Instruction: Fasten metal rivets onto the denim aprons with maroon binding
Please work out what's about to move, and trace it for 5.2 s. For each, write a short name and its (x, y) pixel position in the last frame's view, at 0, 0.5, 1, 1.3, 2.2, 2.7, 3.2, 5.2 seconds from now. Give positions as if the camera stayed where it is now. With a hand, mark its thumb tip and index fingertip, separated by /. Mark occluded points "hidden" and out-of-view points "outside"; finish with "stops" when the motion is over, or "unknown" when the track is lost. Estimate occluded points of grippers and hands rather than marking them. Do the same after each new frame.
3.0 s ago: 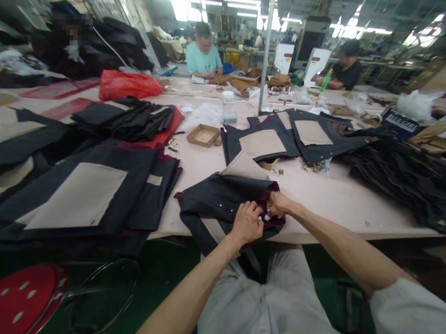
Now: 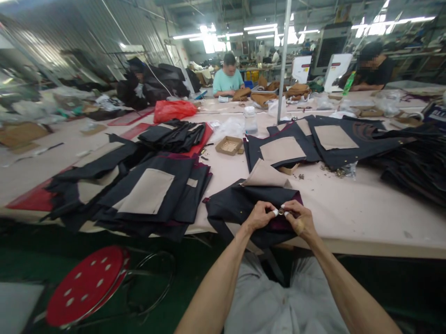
dark denim apron with maroon lining: (249, 204) (250, 204) (251, 204) (252, 204) (253, 202) (255, 205) (256, 203) (274, 171)
small metal buckle: (281, 212) (282, 211) (280, 209) (280, 208) (279, 209) (276, 214) (279, 214) (298, 199)
right hand: (287, 213)/(283, 211) (285, 213)/(281, 213) (281, 212)/(281, 207) (283, 208)/(281, 205) (283, 215)/(281, 206) (284, 221)/(276, 214) (285, 218)/(281, 215) (299, 204)/(295, 198)

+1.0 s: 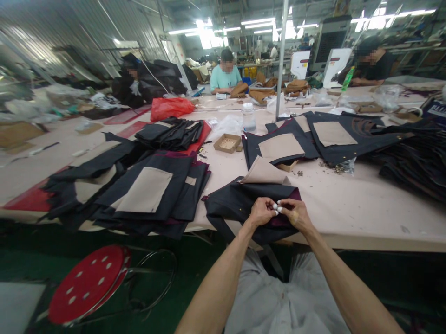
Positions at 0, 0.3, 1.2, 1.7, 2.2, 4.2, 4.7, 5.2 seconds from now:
dark denim apron with maroon lining: (249, 201) (250, 201) (252, 200) (253, 202) (254, 201) (272, 169) (254, 197) (256, 198)
small metal buckle: (278, 206) (278, 206) (277, 206) (274, 211) (277, 211) (296, 196) (290, 211) (292, 212)
right hand: (279, 209)/(279, 204) (281, 205)/(279, 202) (282, 212)/(279, 203) (282, 218)/(274, 211) (283, 215)/(279, 212) (297, 200)/(293, 195) (295, 215)/(291, 213) (296, 217)/(293, 214)

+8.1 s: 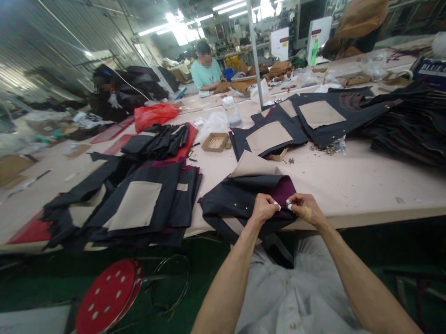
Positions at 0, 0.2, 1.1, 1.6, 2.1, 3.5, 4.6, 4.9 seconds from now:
small metal buckle: (287, 204) (287, 205) (284, 204) (283, 205) (280, 207) (278, 205) (274, 202) (273, 202)
left hand: (278, 208)/(277, 207) (278, 208)/(276, 207) (277, 207)/(276, 207) (277, 209)/(277, 208) (278, 208)/(277, 208) (276, 211)/(278, 208) (272, 204)/(271, 200) (268, 203)/(268, 198)
right hand: (290, 208)/(288, 204) (289, 208)/(288, 205) (286, 208)/(286, 205) (285, 209)/(284, 207) (283, 210)/(280, 208) (282, 210)/(285, 211) (277, 210)/(275, 203) (277, 207)/(275, 203)

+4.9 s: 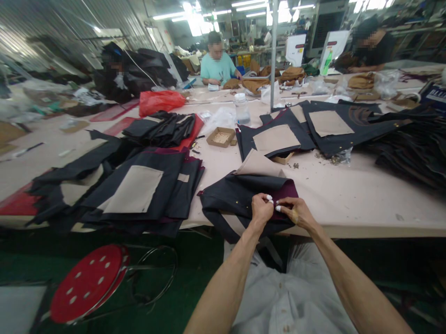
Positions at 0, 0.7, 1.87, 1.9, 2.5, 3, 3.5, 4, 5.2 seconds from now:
small metal buckle: (275, 203) (275, 204) (284, 207) (284, 207) (294, 207) (290, 209) (288, 209) (287, 208) (282, 209)
left hand: (270, 203)/(271, 199) (269, 203)/(270, 198) (279, 209)/(281, 209) (280, 209)/(281, 209) (281, 209)/(279, 206) (282, 210)/(280, 208) (280, 211)/(279, 209) stops
right hand: (280, 208)/(278, 205) (279, 210)/(276, 204) (289, 213)/(287, 208) (290, 213)/(287, 208) (296, 209)/(295, 213) (291, 213)/(292, 209) (291, 214)/(291, 210) (289, 212)/(289, 209) (286, 211)/(287, 209)

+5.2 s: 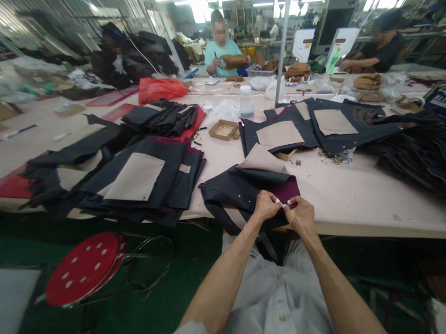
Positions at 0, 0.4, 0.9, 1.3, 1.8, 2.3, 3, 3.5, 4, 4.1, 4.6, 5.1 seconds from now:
small metal buckle: (284, 204) (281, 205) (281, 204) (281, 203) (280, 202) (282, 202) (275, 199) stops
left hand: (280, 206)/(279, 204) (277, 208)/(279, 205) (278, 207)/(279, 206) (279, 207)/(280, 206) (278, 206)/(280, 201) (280, 207)/(282, 202) (270, 200)/(268, 197) (268, 200)/(265, 197) (269, 204)/(270, 200) (268, 205)/(270, 200) (270, 205)/(268, 201) (268, 206)/(265, 203)
right hand: (287, 206)/(289, 204) (284, 205)/(284, 203) (286, 206)/(283, 205) (286, 206)/(287, 207) (284, 205)/(288, 203) (286, 206)/(284, 204) (277, 204)/(276, 199) stops

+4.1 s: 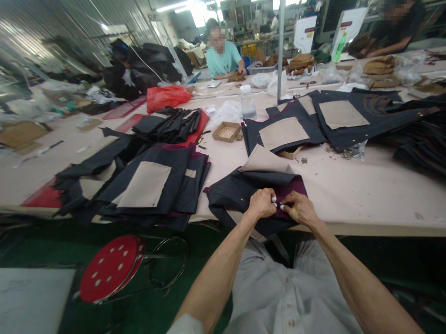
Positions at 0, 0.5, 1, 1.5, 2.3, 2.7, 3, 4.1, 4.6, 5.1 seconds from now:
small metal rivet: hidden hidden hidden hidden (301, 158) (300, 162) (289, 195) (275, 201) hidden hidden
left hand: (273, 207)/(275, 202) (275, 206)/(273, 202) (273, 207)/(271, 204) (270, 201)/(267, 196) (268, 200)/(266, 196) (269, 204)/(267, 198) (269, 206)/(267, 200) (267, 202)/(267, 198) (268, 200)/(266, 197) (263, 211)/(258, 212)
right hand: (284, 206)/(282, 205) (283, 204)/(282, 204) (283, 204)/(283, 202) (316, 176)/(316, 175) (305, 161)/(307, 160) (305, 166)/(307, 167) (294, 199)/(292, 198) (280, 206)/(278, 204) (279, 206)/(278, 202) (289, 217)/(287, 209)

